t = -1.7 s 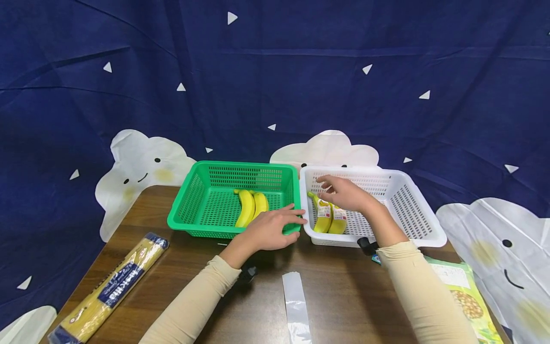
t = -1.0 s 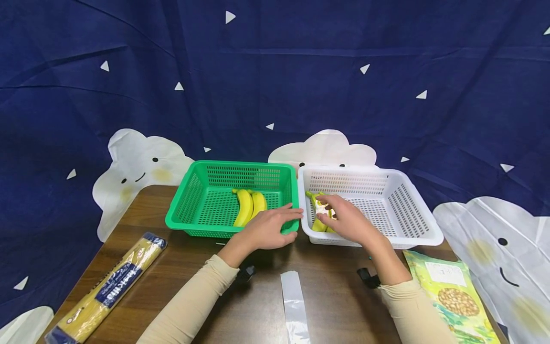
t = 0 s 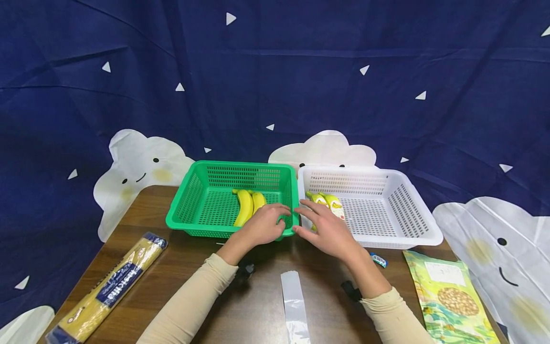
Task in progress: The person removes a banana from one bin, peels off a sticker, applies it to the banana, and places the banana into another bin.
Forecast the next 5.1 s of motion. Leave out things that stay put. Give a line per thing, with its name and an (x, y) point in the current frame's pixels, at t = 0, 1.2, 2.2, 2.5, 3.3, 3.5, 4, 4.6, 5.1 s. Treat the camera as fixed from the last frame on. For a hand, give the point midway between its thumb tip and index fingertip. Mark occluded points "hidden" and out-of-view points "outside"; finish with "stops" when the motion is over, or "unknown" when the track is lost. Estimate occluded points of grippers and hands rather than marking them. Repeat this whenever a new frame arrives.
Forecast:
left hand: (297, 216) (282, 199) (264, 176) (261, 178) (254, 190) (252, 189) (255, 196) (258, 199) (254, 194)

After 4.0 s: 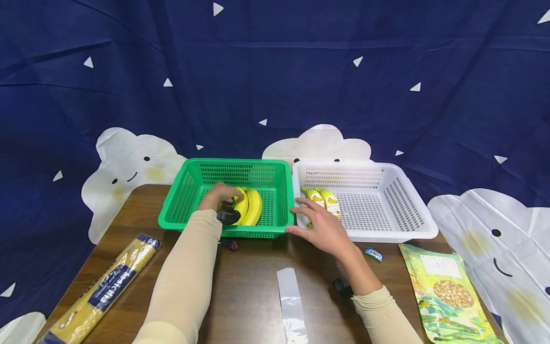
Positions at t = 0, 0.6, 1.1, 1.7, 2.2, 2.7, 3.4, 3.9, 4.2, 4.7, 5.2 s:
yellow banana: (242, 204) (242, 204) (238, 203) (236, 199) (237, 192) (238, 189) (239, 189) (245, 194) (248, 197) (251, 211) (250, 234)
left hand: (249, 193) (253, 196) (248, 191) (245, 184) (245, 174) (244, 169) (243, 169) (247, 173) (251, 175) (258, 192) (259, 214)

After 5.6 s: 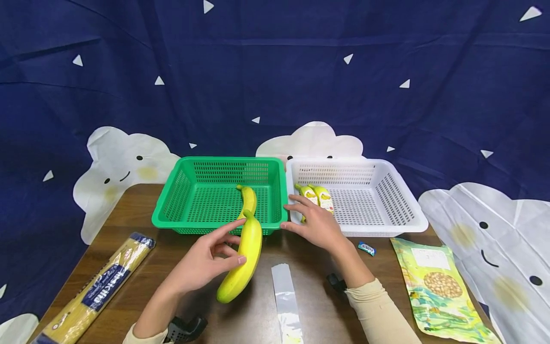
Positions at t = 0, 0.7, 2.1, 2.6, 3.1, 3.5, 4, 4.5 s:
yellow banana: (247, 259) (242, 280) (252, 294) (256, 296) stops
long white sticker backing strip: (286, 305) (286, 305) (286, 305) (286, 305) (286, 305) (287, 310) (285, 298) (284, 293)
left hand: (257, 237) (254, 255) (266, 266) (270, 266) stops
right hand: (293, 215) (294, 215) (293, 214) (294, 213) (291, 243) (289, 286) (294, 272) (293, 257)

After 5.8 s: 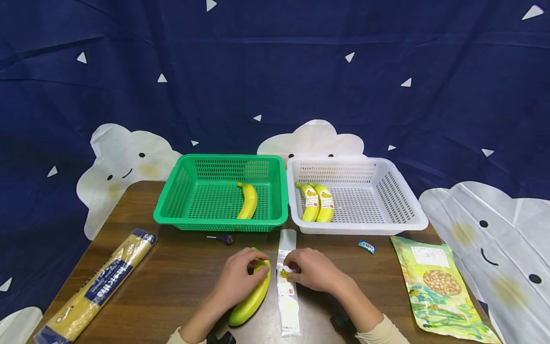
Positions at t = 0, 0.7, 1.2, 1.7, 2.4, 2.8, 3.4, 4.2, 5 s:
white sticker with banana picture: (285, 277) (286, 281) (284, 281) (282, 275) (268, 266) (266, 273) (265, 274) (265, 280) (263, 281)
left hand: (280, 260) (292, 267) (291, 268) (286, 261) (270, 253) (272, 257) (263, 265) (268, 270) (269, 271)
right hand: (297, 269) (296, 269) (294, 272) (297, 275) (293, 260) (282, 264) (282, 266) (282, 271) (279, 270)

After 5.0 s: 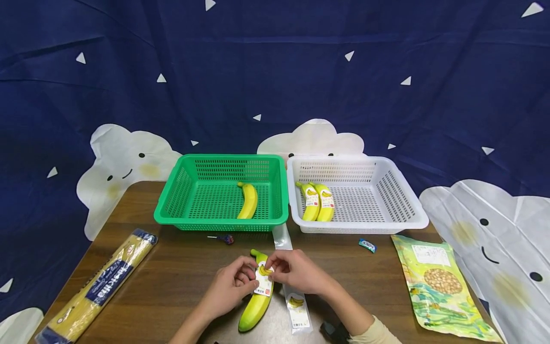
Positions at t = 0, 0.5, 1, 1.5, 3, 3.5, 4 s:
left hand: (269, 271) (270, 277) (272, 277) (269, 271) (275, 278) stops
right hand: (280, 270) (281, 273) (280, 274) (280, 273) (282, 279) (286, 282) (287, 286)

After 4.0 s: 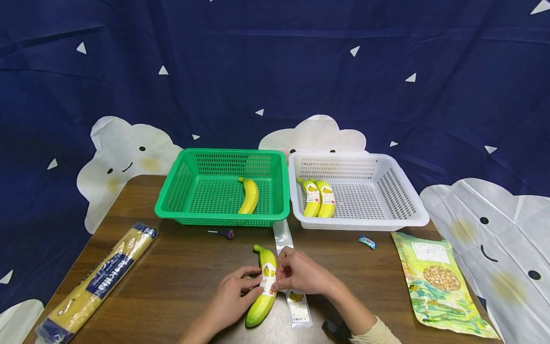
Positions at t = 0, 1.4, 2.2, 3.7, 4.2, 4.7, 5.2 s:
yellow banana: (267, 288) (267, 287) (268, 286) (271, 287) (271, 286) (274, 288) (286, 289)
white sticker with banana picture: (269, 280) (269, 279) (269, 279) (271, 279) (272, 279) (274, 281) (286, 282)
left hand: (275, 278) (275, 278) (276, 277) (280, 235) (298, 213) stops
right hand: (288, 281) (287, 275) (285, 267) (279, 257) (279, 257) (281, 260) (291, 259)

